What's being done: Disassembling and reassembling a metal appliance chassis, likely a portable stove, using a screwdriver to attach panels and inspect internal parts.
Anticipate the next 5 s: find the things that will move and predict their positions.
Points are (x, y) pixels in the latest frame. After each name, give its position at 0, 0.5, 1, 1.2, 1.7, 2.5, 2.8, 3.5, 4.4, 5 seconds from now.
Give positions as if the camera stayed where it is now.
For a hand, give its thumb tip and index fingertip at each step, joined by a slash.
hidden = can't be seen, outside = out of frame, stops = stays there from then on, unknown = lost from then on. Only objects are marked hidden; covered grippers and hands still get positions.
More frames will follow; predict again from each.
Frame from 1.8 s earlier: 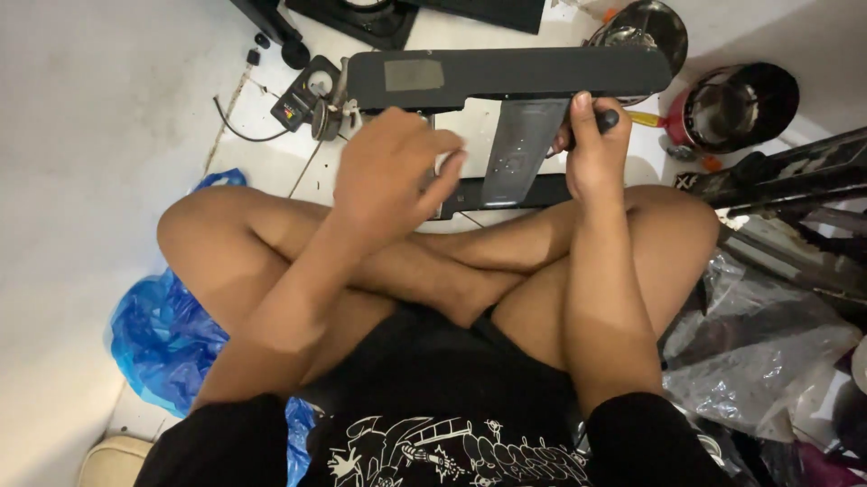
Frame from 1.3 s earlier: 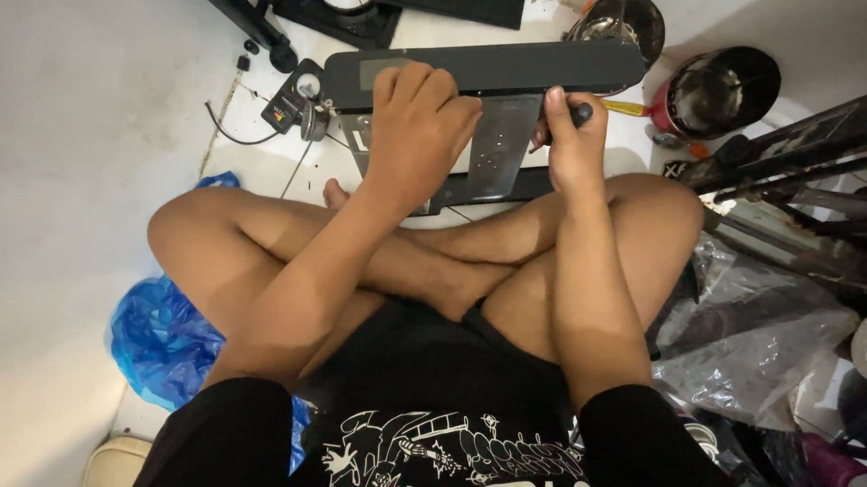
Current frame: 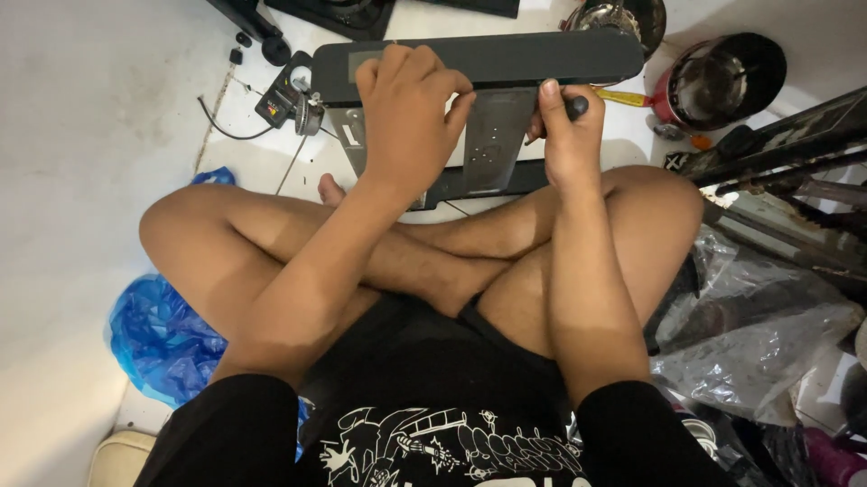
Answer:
left hand: (467, 95)/(464, 94) (465, 93)/(466, 92) (466, 91)/(464, 88) (465, 90)/(463, 88) (466, 92)/(468, 89) (468, 93)/(472, 87) (470, 86)/(467, 91) (472, 89)/(469, 90) (465, 96)/(478, 85) (472, 113)/(475, 105)

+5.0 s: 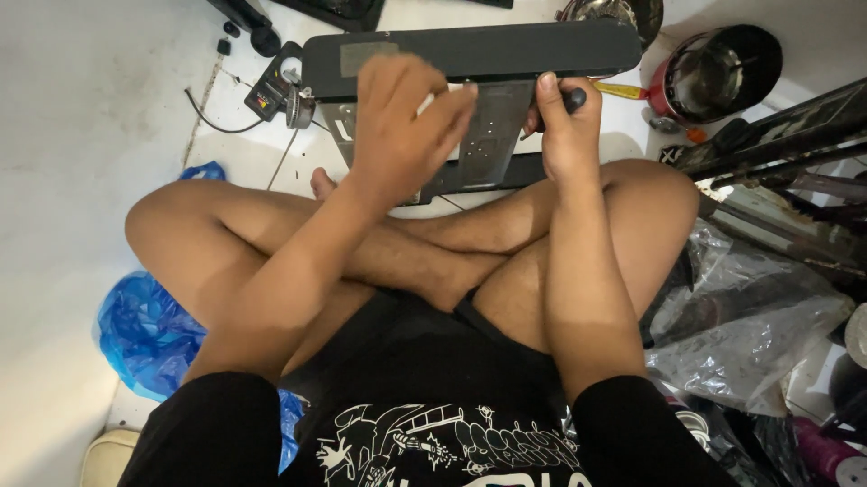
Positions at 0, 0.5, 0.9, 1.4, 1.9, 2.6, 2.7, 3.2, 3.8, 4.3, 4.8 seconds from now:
black metal stove chassis: (477, 84) (470, 80) (467, 72) (438, 57) (384, 39) (400, 43) (400, 43) (399, 42) (398, 48) (401, 51) (412, 56)
black-handled screwdriver: (570, 101) (573, 100) (575, 98) (548, 93) (500, 149) (464, 114) (464, 114) (461, 112) (456, 113) (467, 114) (473, 122)
left hand: (469, 107)/(472, 98) (475, 111)/(464, 87) (465, 83)/(472, 99) (424, 69)/(435, 82) (398, 57)/(413, 59) (417, 67)/(432, 77) (415, 67)/(431, 75) (415, 67)/(429, 68) (420, 70)/(435, 73) (422, 73)/(437, 79) (432, 84)/(440, 81)
right hand: (547, 80)/(543, 99) (554, 76)/(547, 95) (558, 73)/(557, 92) (535, 59)/(518, 55) (519, 146)/(508, 143) (471, 140)/(472, 109) (471, 140)/(471, 109) (467, 140)/(468, 111) (460, 137)/(461, 109) (466, 134)/(484, 123) (469, 144)/(479, 134)

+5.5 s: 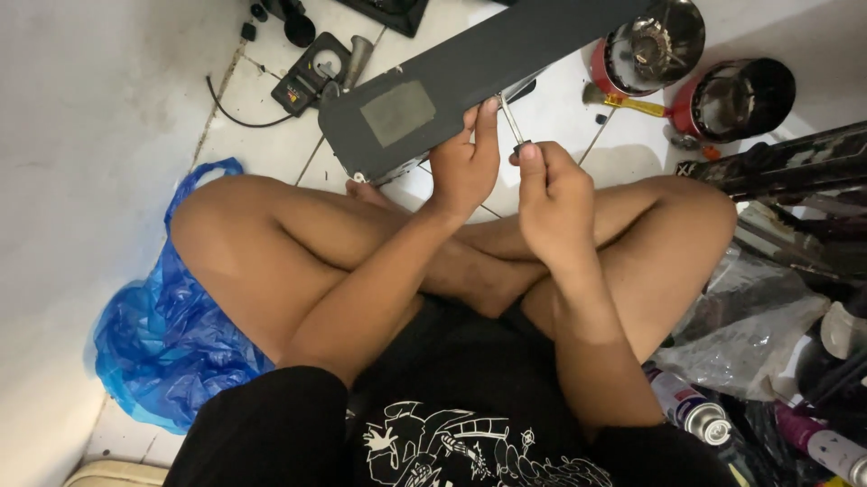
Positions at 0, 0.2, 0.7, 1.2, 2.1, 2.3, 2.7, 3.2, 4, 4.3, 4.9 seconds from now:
black metal stove chassis: (477, 70) (478, 73) (476, 77) (473, 80) (474, 76) (479, 77) (497, 98) (514, 105) (510, 91) (515, 76) (511, 72)
black-handled screwdriver: (520, 141) (525, 149) (528, 151) (527, 155) (520, 156) (522, 160) (580, 139) (568, 133) (574, 129) (576, 130) (566, 136)
left hand: (495, 107)/(497, 95) (494, 112)/(496, 99) (490, 118)/(490, 100) (486, 124)/(487, 103) (481, 123)/(485, 107) (492, 120)/(488, 101) (510, 131)/(499, 114) (541, 136)/(515, 110) (532, 113)/(522, 104) (524, 121)/(527, 102) (518, 137)/(510, 128)
right hand: (532, 145)/(514, 163) (523, 153)/(518, 152) (518, 154)/(525, 149) (519, 159)/(527, 153) (533, 141)/(501, 141) (535, 146)/(508, 141) (568, 145)/(566, 136) (564, 131)/(556, 128) (561, 125)/(556, 117) (569, 124)/(562, 117) (550, 129)/(555, 119)

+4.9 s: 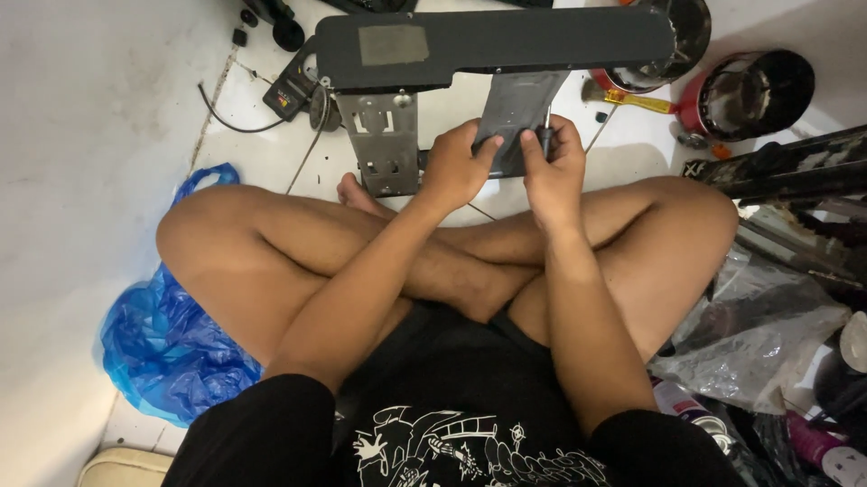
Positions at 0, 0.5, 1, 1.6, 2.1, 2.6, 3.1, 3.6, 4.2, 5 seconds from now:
black metal stove chassis: (488, 74) (494, 76) (497, 79) (486, 92) (483, 90) (484, 86) (479, 55) (479, 75) (479, 72) (469, 70)
black-handled screwdriver: (545, 138) (549, 134) hidden hidden hidden hidden (545, 112) (540, 127) (543, 131) (537, 134)
left hand: (496, 139)/(491, 130) (480, 196)/(467, 162) outside outside outside outside outside (279, 84)/(288, 94) (489, 143)/(495, 143) (510, 124)/(518, 125)
right hand: (528, 131)/(533, 121) (533, 126)/(529, 122) (540, 111)/(535, 108) (527, 119)/(525, 111) (525, 117)/(524, 113) (527, 113)/(526, 110) (532, 106)/(529, 99) (527, 117)/(523, 116) (530, 124)/(522, 122) (522, 133)/(515, 129)

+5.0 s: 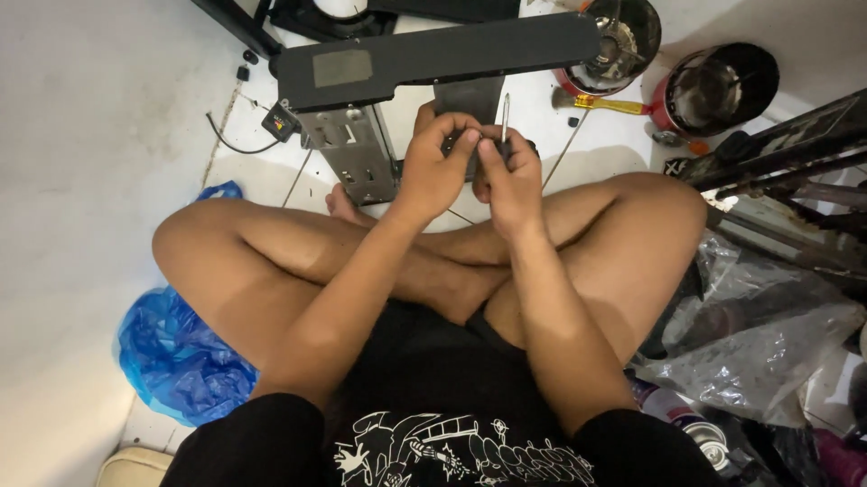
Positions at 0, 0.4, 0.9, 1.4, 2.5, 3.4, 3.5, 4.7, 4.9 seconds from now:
black metal stove chassis: (433, 84) (440, 84) (439, 86) (439, 97) (461, 129) (474, 123) (473, 120) (354, 86) (354, 90)
black-handled screwdriver: (504, 141) (510, 140) (508, 143) (539, 141) (551, 153) (573, 154) (573, 152) (591, 123) (590, 124)
left hand: (473, 131)/(481, 132) (478, 134)/(488, 134) (478, 137)/(483, 131) (474, 124)/(440, 119) (510, 119)/(491, 147) (531, 143)/(506, 133) (529, 141)/(506, 134) (435, 68)/(426, 77) (436, 66)/(429, 86)
right hand: (489, 140)/(484, 137) (496, 137)/(486, 141) (494, 140)/(486, 144) (517, 132)/(518, 127) (531, 136)/(536, 133) (550, 134)/(560, 139) (547, 132)/(557, 140) (578, 113)/(582, 111) (575, 114)/(578, 110)

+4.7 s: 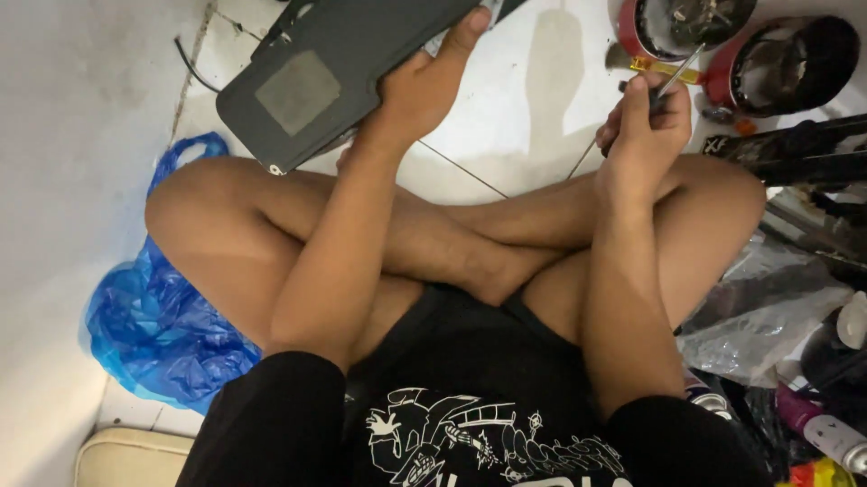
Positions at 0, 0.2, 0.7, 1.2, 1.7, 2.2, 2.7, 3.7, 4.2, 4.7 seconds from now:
black metal stove chassis: (373, 38) (372, 43) (350, 55) (357, 62) (359, 66) (347, 105) (366, 128) (427, 94) (552, 53) (537, 88)
black-handled screwdriver: (654, 95) (652, 95) (644, 110) (588, 124) (590, 124) (652, 166) (625, 141) (593, 110) outside (665, 147)
left hand: (477, 20)/(462, 29) (477, 18)/(464, 40) (453, 10)/(435, 88) (471, 24)/(442, 100) (477, 37)/(454, 90) (449, 75)/(441, 125) (434, 100)/(414, 145) (454, 109)/(438, 104) (564, 91)/(556, 94) (600, 102)/(584, 95)
right hand: (640, 80)/(645, 79) (636, 82)/(640, 76) (624, 91)/(629, 85) (565, 115)/(560, 108) (570, 116)/(562, 105) (694, 129)/(670, 111) unknown

